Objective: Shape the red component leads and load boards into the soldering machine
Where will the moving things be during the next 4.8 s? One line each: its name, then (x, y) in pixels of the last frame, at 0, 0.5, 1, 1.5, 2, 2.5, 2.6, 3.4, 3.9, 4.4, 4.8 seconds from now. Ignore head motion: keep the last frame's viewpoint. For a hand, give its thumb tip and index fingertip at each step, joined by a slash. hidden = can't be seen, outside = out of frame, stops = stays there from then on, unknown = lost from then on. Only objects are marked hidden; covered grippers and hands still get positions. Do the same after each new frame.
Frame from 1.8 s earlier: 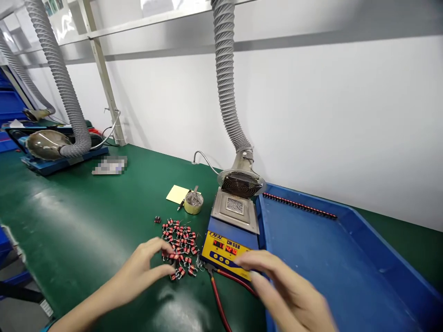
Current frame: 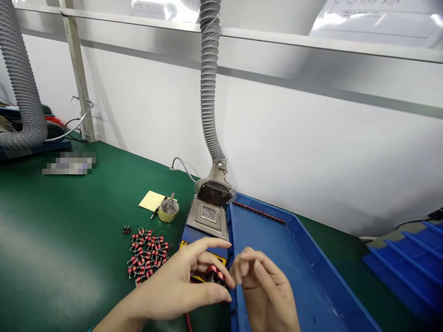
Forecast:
small bunch of red components with wire leads: (216, 274) (215, 272) (203, 260) (200, 260) (198, 256) hidden hidden hidden (200, 274) (201, 272) hidden
left hand: (231, 299)/(231, 248) (227, 291)/(234, 254) (223, 260)/(224, 264) (221, 257)/(219, 270) (219, 255)/(216, 268) (217, 265)/(220, 278) stops
right hand: (251, 258)/(241, 265) (229, 260)/(225, 277) (225, 257)/(219, 263) (223, 259)/(221, 270) (222, 266)/(219, 276) (226, 266)/(219, 281) (237, 262)/(228, 292) (229, 271)/(222, 272) (228, 273)/(223, 270) (227, 273)/(226, 272) (244, 265)/(235, 288)

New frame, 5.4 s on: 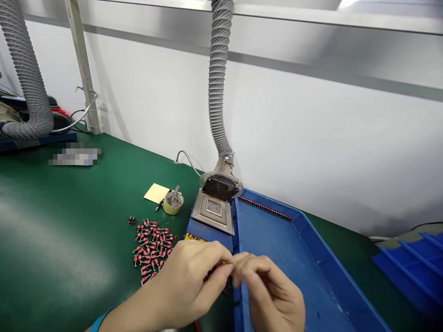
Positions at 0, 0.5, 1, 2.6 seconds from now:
left hand: (228, 261)/(230, 278) (227, 263)/(230, 282) (230, 268)/(236, 285) (194, 206)/(193, 215)
right hand: (243, 264)/(238, 279) (250, 256)/(242, 290) (251, 259)/(243, 296) (206, 252)/(208, 249)

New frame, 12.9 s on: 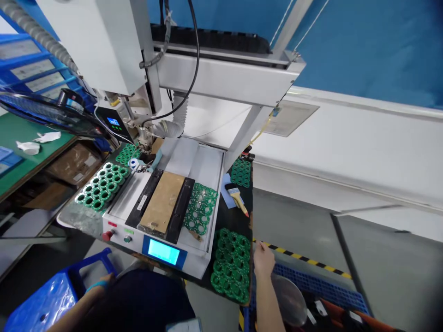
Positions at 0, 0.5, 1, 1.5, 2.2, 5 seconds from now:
green circuit board panel with round holes: (103, 185) (103, 185) (104, 185) (153, 202) (168, 199) (154, 196)
right hand: (256, 236)/(255, 236) (219, 225)/(220, 226) (184, 209)/(189, 209) (158, 192)/(166, 189) (178, 188)/(182, 187) (159, 198)/(166, 178)

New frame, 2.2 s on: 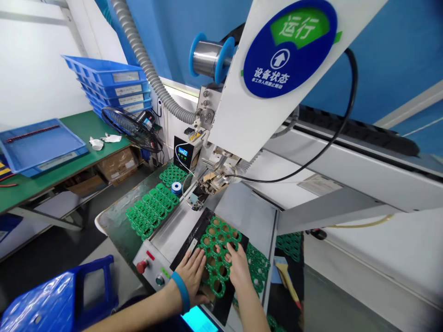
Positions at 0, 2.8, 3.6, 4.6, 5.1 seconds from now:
green circuit board panel with round holes: (218, 253) (214, 252) (234, 281) stops
left hand: (213, 301)/(207, 257) (163, 280)/(159, 286) (37, 275)/(53, 236) outside/(230, 303) (192, 288)/(186, 298)
right hand: (227, 241)/(230, 238) (204, 244)/(215, 222) (214, 291)/(188, 256) (241, 297)/(205, 273) unknown

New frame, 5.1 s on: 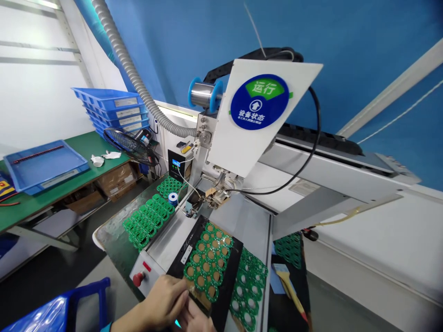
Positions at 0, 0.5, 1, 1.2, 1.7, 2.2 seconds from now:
left hand: (188, 292)/(184, 305) (191, 285)/(186, 299) (188, 285)/(185, 297) (188, 286)/(185, 297) (190, 287)/(187, 296) (191, 290)/(189, 296)

